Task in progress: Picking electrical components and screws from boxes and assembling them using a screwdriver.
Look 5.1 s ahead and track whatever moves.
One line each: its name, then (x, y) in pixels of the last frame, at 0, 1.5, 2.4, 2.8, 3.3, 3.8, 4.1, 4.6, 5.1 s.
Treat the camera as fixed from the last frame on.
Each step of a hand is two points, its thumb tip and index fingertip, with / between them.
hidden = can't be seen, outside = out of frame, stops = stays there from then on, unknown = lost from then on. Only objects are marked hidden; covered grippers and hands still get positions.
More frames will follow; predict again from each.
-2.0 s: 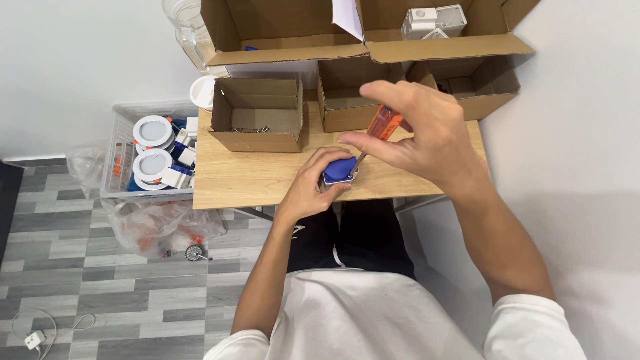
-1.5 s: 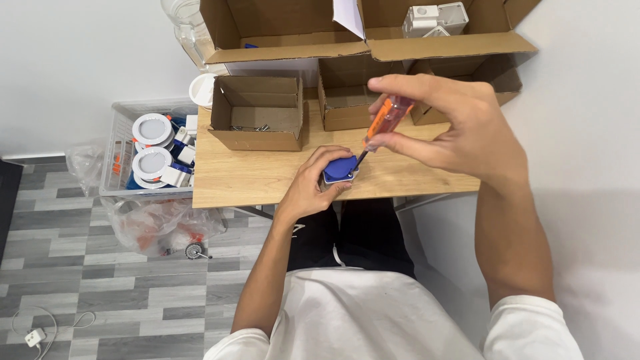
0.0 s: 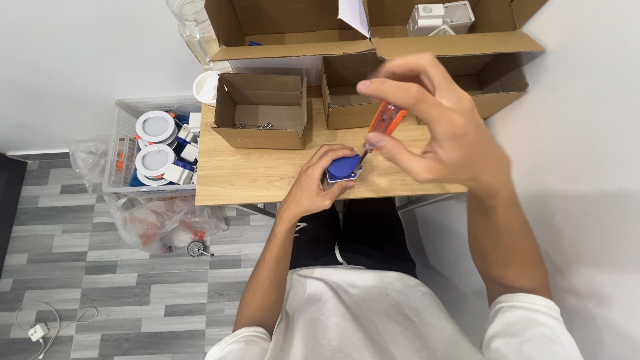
orange-handled screwdriver: (381, 128) (381, 128) (382, 133) (383, 126) (380, 123) (380, 132) (379, 136) (374, 122) (410, 100)
small silver screw: (355, 173) (355, 173) (356, 173) (357, 173) (360, 174) (371, 182) (371, 181) (360, 166) hidden
right hand: (367, 130)/(363, 89) (350, 131)/(368, 92) (342, 148)/(367, 99) (370, 129)/(363, 90) (354, 144)/(378, 97) (343, 137)/(366, 97) (381, 137)/(360, 106) (354, 139)/(371, 95) (437, 103)/(481, 60)

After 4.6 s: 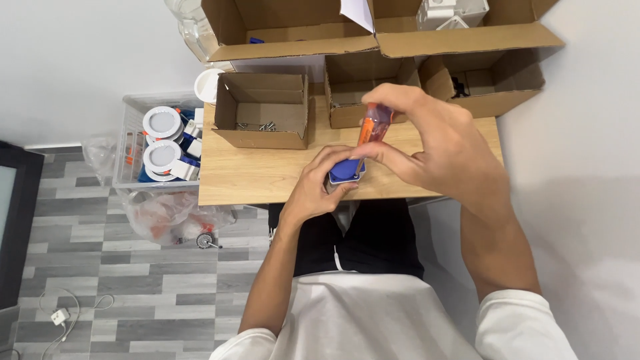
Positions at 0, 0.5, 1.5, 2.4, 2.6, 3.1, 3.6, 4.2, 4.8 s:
orange-handled screwdriver: (372, 130) (410, 108) (313, 104) (361, 111) (404, 137) (416, 205) (418, 207) (414, 212) (437, 207)
small silver screw: hidden hidden hidden (268, 111) (297, 130) (316, 194) (322, 200) (322, 206) (356, 224)
left hand: (358, 184)/(356, 153) (357, 183)/(358, 157) (357, 162)/(352, 140) (347, 180)/(336, 147) (313, 181)/(307, 162) (319, 197)/(317, 184) (319, 204)/(317, 198) (320, 207)/(319, 203) (334, 191)/(349, 168)
right hand: (352, 147)/(369, 103) (439, 113)/(487, 66) (323, 113)/(326, 110) (391, 112)/(409, 98) (445, 144)/(466, 132) (458, 213)/(473, 199) (461, 214)/(476, 202) (452, 220)/(465, 215) (471, 214)/(495, 176)

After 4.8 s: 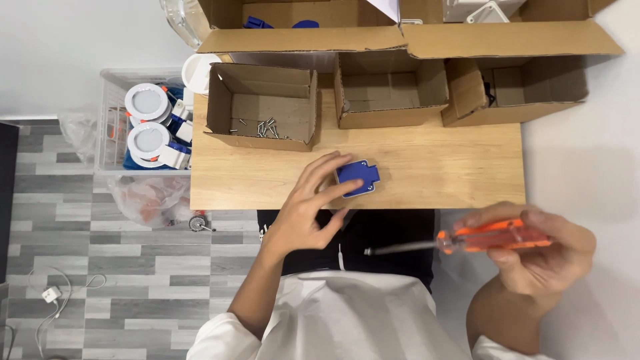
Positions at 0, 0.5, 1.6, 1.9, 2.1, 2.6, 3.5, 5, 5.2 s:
orange-handled screwdriver: (460, 241) (467, 198) (427, 201) (428, 202) (430, 197) (429, 201) (419, 200) (427, 197) (417, 199)
small silver screw: (367, 251) (367, 201) (365, 198) (361, 197) (362, 197) (358, 198) (360, 201) (365, 199) (366, 199)
left hand: (342, 206)/(361, 185) (368, 202)/(365, 174) (373, 202)/(365, 172) stops
right hand: (499, 253)/(534, 217) (501, 204)/(550, 173) (395, 253)/(445, 176) (459, 211)/(442, 183) (406, 219)/(446, 166) (454, 213)/(427, 183) (440, 204)/(429, 183) (383, 196)/(426, 163) (379, 225)/(420, 172)

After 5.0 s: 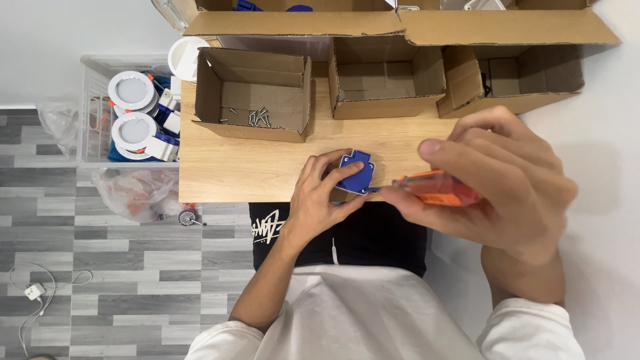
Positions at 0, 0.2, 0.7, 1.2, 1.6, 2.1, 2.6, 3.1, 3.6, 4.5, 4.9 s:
orange-handled screwdriver: (428, 187) (417, 190) (426, 198) (414, 190) (421, 197) (413, 202) (422, 196) (411, 191) (418, 188) (418, 194) (428, 218)
right hand: (382, 187)/(428, 152) (378, 217)/(422, 162) (405, 224)/(428, 169) (372, 206)/(408, 157) (408, 223)/(421, 175) (367, 237)/(413, 180) (403, 222)/(417, 172) (401, 199)/(393, 168) (399, 216)/(422, 163) (406, 220)/(422, 170) (411, 232)/(424, 199)

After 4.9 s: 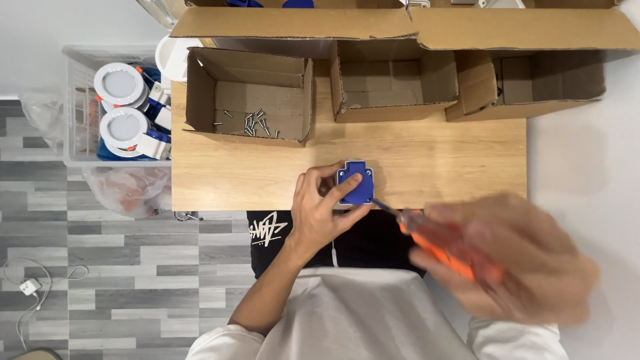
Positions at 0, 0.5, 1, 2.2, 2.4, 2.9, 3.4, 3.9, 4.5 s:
orange-handled screwdriver: (436, 240) (469, 205) (317, 126) (425, 221) (425, 232) (420, 257) (421, 266) (422, 259) (373, 260)
small silver screw: hidden hidden hidden (312, 194) (309, 220) (305, 252) (304, 263) (316, 251) hidden
left hand: (373, 202)/(359, 175) (368, 205)/(352, 179) (365, 191)/(359, 165) (311, 225)/(302, 198) (310, 234)/(307, 213) (305, 262)/(304, 253) (304, 269)/(302, 265) (312, 260)/(311, 256) (341, 270)/(337, 240)
right hand: (417, 254)/(432, 221) (561, 242)/(528, 205) (355, 146)/(364, 129) (475, 240)/(492, 225) (474, 252)/(489, 238) (471, 277)/(484, 262) (471, 288)/(486, 274) (471, 278)/(483, 269) (398, 268)/(397, 247)

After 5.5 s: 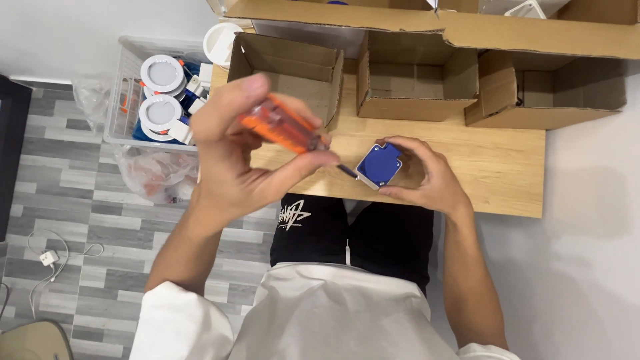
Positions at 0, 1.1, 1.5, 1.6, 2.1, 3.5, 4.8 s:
orange-handled screwdriver: (295, 133) (369, 127) (386, 124) hidden hidden hidden hidden
left hand: (335, 158)/(261, 85) (402, 162)/(353, 100) (352, 136)/(359, 165) (360, 140)/(359, 173) (397, 136)/(389, 107) (370, 127)/(394, 158) (393, 152)/(434, 111)

